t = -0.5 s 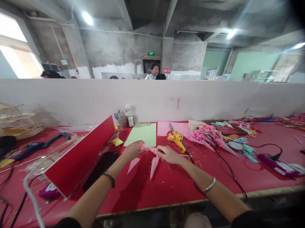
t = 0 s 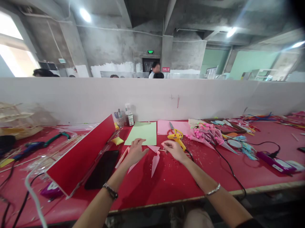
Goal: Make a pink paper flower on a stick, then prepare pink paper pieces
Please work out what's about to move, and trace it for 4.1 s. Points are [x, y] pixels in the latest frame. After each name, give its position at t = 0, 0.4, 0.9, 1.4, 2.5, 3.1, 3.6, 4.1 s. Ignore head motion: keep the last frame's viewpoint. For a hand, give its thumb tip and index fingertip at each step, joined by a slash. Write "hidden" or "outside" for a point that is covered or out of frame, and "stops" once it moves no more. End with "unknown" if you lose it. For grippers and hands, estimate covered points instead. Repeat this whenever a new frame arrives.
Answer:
pink paper cone flower: [155, 163] [155, 163] [153, 167] [153, 165] [155, 163] [155, 152] [146, 142] [151, 142]
left hand: [146, 150]/[145, 141] [151, 150]/[155, 158] [154, 155]/[155, 156] [152, 154]/[153, 156] [150, 153]/[152, 154] [158, 155]/[157, 154] [145, 137]/[150, 140] [158, 143]/[155, 146]
right hand: [162, 146]/[162, 147] [154, 153]/[152, 154] [152, 158]/[148, 154] [152, 156]/[149, 155] [169, 145]/[170, 145] [169, 151]/[170, 150] [168, 142]/[167, 142] [162, 136]/[160, 137]

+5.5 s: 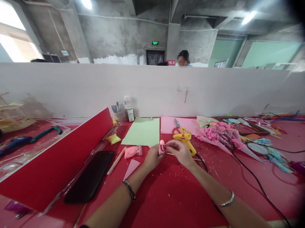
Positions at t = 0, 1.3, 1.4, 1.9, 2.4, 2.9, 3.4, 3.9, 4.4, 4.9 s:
left hand: [165, 151]/[165, 154] [166, 153]/[167, 151] [166, 153]/[166, 151] [164, 154]/[164, 151] [164, 151]/[167, 152] [165, 154]/[172, 148] [166, 152]/[170, 151] [167, 148]/[165, 155] [168, 149]/[165, 153] [171, 155]/[170, 157]
right hand: [167, 148]/[166, 146] [168, 151]/[167, 151] [167, 151]/[167, 151] [168, 151]/[167, 152] [171, 146]/[170, 144] [167, 153]/[164, 152] [169, 149]/[169, 151] [169, 151]/[167, 151] [171, 148]/[169, 149] [174, 145]/[171, 143]

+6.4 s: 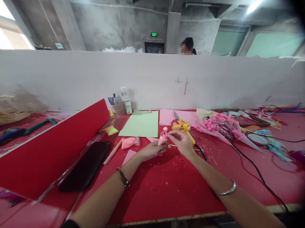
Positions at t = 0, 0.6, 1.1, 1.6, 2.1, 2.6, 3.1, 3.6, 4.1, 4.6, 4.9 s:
pink paper cone flower: [163, 137] [164, 138] [165, 138] [165, 137] [163, 137] [168, 138] [160, 132] [160, 131] [162, 133] stops
left hand: [169, 146]/[167, 148] [169, 146]/[167, 149] [168, 146]/[167, 149] [167, 142]/[168, 143] [167, 143]/[170, 146] [169, 148]/[171, 146] [165, 140]/[169, 137] [165, 139]/[169, 137] [164, 142]/[169, 137] [166, 140]/[169, 138] [166, 139]/[167, 144]
right hand: [170, 136]/[168, 136] [169, 136]/[167, 138] [170, 136]/[168, 138] [171, 134]/[169, 136] [165, 146]/[162, 137] [165, 143]/[165, 137] [167, 140]/[165, 138] [166, 143]/[163, 141] [167, 143]/[163, 141] stops

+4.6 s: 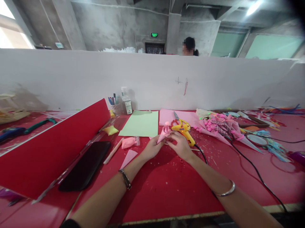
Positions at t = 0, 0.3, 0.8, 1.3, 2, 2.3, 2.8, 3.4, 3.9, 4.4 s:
left hand: [166, 140]/[169, 138] [166, 139]/[167, 144] [165, 138]/[164, 145] stops
right hand: [167, 141]/[164, 140] [167, 140]/[165, 140] [171, 136]/[169, 136] [168, 140]/[166, 139] [172, 135]/[168, 133] [172, 136]/[167, 134] [172, 135]/[168, 134] [173, 134]/[169, 133] [172, 134]/[169, 134] [173, 133]/[173, 133]

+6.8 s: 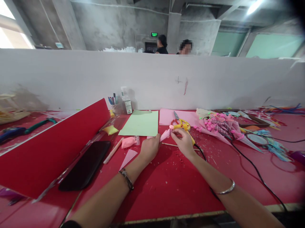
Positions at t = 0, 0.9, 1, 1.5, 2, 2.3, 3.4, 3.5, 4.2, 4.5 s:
left hand: [159, 141]/[158, 139] [165, 141]/[161, 141] [165, 141]/[162, 142] [165, 139]/[168, 138] [166, 145]/[167, 141] [165, 142]/[167, 139] [161, 137]/[163, 141] [162, 137]/[163, 139] [160, 134]/[158, 142] [161, 136]/[161, 140]
right hand: [172, 133]/[172, 134] [172, 133]/[171, 135] [172, 132]/[171, 135] [171, 134]/[169, 130] [164, 143]/[163, 138] [166, 140]/[165, 134] [168, 138]/[167, 134] [168, 138]/[167, 135] [166, 139]/[166, 142] [167, 138]/[168, 144]

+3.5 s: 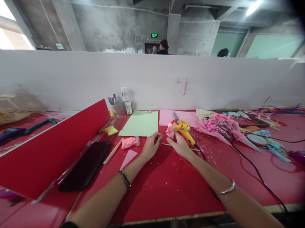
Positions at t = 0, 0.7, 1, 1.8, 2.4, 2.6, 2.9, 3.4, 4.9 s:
pink paper cone flower: [170, 132] [171, 132] [171, 131] [174, 129] [173, 128] [173, 128] [171, 128] [166, 130] [160, 133]
left hand: [162, 138]/[163, 140] [160, 135]/[158, 142] [161, 137]/[161, 140] [161, 135]/[159, 142] [161, 137]/[162, 141] [161, 137]/[161, 141] [161, 137]/[161, 141] [158, 139]/[164, 137] [164, 139]/[163, 145]
right hand: [168, 138]/[167, 135] [166, 139]/[166, 142] [166, 138]/[168, 144] [167, 137]/[167, 142] [166, 138]/[166, 141] [167, 137]/[166, 144] [166, 138]/[167, 145] [164, 142]/[167, 150] [163, 145]/[167, 156]

